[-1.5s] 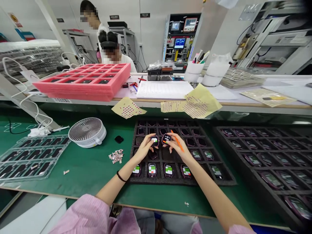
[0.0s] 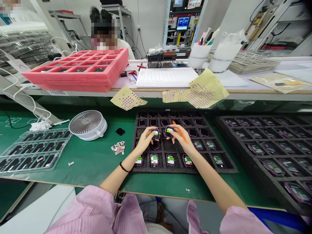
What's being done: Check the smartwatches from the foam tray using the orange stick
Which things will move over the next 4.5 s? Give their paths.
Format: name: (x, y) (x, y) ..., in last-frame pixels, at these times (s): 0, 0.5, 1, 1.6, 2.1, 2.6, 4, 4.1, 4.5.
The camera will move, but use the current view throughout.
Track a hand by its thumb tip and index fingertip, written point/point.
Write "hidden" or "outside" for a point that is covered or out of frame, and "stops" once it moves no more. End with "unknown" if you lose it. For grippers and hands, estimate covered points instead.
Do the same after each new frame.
left hand: (156, 131)/(157, 129) (155, 131)/(158, 131) (157, 134)/(156, 127) (160, 137)/(158, 129) (158, 133)/(157, 133) stops
right hand: (170, 131)/(169, 127) (172, 129)/(169, 128) (168, 134)/(169, 127) (167, 135)/(168, 128) (170, 131)/(170, 130) (166, 137)/(169, 128) (170, 131)/(169, 129) stops

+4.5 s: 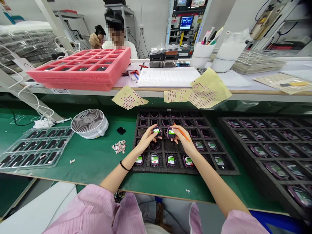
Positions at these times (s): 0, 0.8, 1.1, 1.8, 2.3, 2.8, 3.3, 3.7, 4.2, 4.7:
orange stick: (182, 133) (175, 139) (176, 138) (173, 138) (185, 135) (184, 138) (184, 137) (183, 139) (178, 136) (180, 135)
purple smartwatch: (156, 132) (159, 139) (160, 139) (161, 143) (159, 138) (157, 138) (158, 138) (158, 139) (155, 139) (154, 139)
purple smartwatch: (171, 132) (163, 138) (164, 139) (166, 142) (163, 137) (162, 138) (163, 137) (163, 138) (162, 137) (160, 136)
left hand: (158, 134)/(157, 125) (164, 143)/(164, 132) (166, 145)/(166, 133) (166, 146)/(168, 135) (165, 144)/(163, 132) (163, 143)/(163, 133) (163, 143)/(163, 132) (163, 143)/(163, 133) (167, 144)/(163, 130) (166, 143)/(160, 132)
right hand: (172, 129)/(170, 129) (164, 140)/(160, 131) (165, 141)/(162, 134) (164, 143)/(161, 134) (187, 125)/(176, 137) (184, 129)/(172, 139) (182, 129)/(171, 139) (182, 130)/(171, 141) (164, 138)/(174, 137) (169, 134)/(177, 136)

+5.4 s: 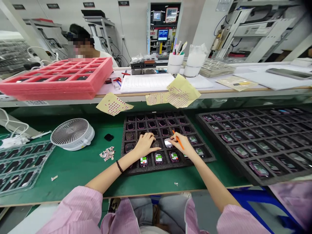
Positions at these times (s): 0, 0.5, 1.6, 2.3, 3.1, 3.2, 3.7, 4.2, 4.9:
orange stick: (178, 140) (196, 135) (171, 128) (170, 131) stops
purple smartwatch: (183, 140) (185, 140) (153, 132) stops
purple smartwatch: (193, 140) (192, 138) (161, 130) stops
left hand: (161, 148)/(156, 141) (184, 145)/(181, 139) (152, 130)/(152, 129) (152, 131)/(152, 129) (152, 131)/(152, 129) (152, 132)/(152, 129) (155, 136)/(152, 129) (153, 132)/(151, 129) (152, 133)/(151, 128)
right hand: (170, 137)/(177, 140) (192, 131)/(191, 134) (162, 126)/(159, 126) (161, 132)/(159, 128) stops

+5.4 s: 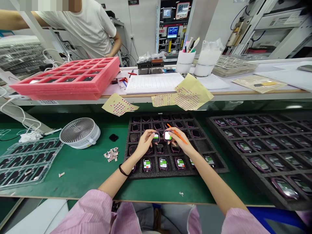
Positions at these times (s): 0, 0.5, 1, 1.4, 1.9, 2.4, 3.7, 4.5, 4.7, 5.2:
orange stick: (177, 135) (178, 134) (178, 134) (178, 135) (177, 133) (178, 134) (177, 134) (173, 141) (174, 141) (173, 143)
purple smartwatch: (156, 136) (155, 136) (155, 136) (155, 138) (155, 134) (154, 137) (156, 135) (157, 144) stops
purple smartwatch: (168, 136) (169, 136) (169, 136) (169, 137) (168, 133) (169, 134) (167, 135) (162, 143) stops
left hand: (156, 134)/(155, 132) (157, 134)/(156, 132) (158, 136)/(156, 132) (156, 134)/(156, 133) (158, 136)/(155, 130) (157, 135)/(156, 133) (160, 140)/(158, 131) (163, 147)/(162, 135) (164, 148)/(164, 136) (163, 147)/(165, 136)
right hand: (168, 133)/(167, 131) (169, 132)/(167, 131) (169, 132)/(167, 132) (168, 133)/(168, 132) (166, 138)/(168, 130) (168, 134)/(168, 131) (168, 133)/(166, 130) (163, 142)/(158, 135) (164, 144)/(159, 136) (161, 146)/(159, 137)

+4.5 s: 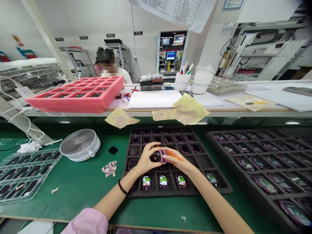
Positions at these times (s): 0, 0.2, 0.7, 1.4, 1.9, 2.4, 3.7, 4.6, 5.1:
orange stick: (173, 155) (175, 154) (173, 156) (180, 157) (181, 157) (185, 159) (184, 155) (210, 157) (193, 172)
purple smartwatch: (157, 157) (159, 155) (158, 156) (155, 150) (155, 150) (158, 153) (160, 157) (186, 159) hidden
purple smartwatch: (162, 156) (164, 155) (163, 156) (159, 149) (159, 150) (162, 152) (166, 157) (204, 161) (209, 168)
left hand: (164, 161)/(163, 148) (164, 162)/(165, 149) (163, 160)/(165, 149) (159, 155)/(159, 144) (159, 155)/(159, 144) (161, 158)/(162, 146) (167, 162)/(167, 149) (194, 167)/(186, 155) (173, 172)/(167, 170)
right hand: (163, 155)/(158, 147) (164, 157)/(160, 149) (162, 159)/(160, 150) (178, 148)/(169, 155) (180, 147)/(171, 156) (186, 148)/(173, 158) (174, 151)/(178, 156) (199, 151)/(210, 159) (181, 170)/(184, 173)

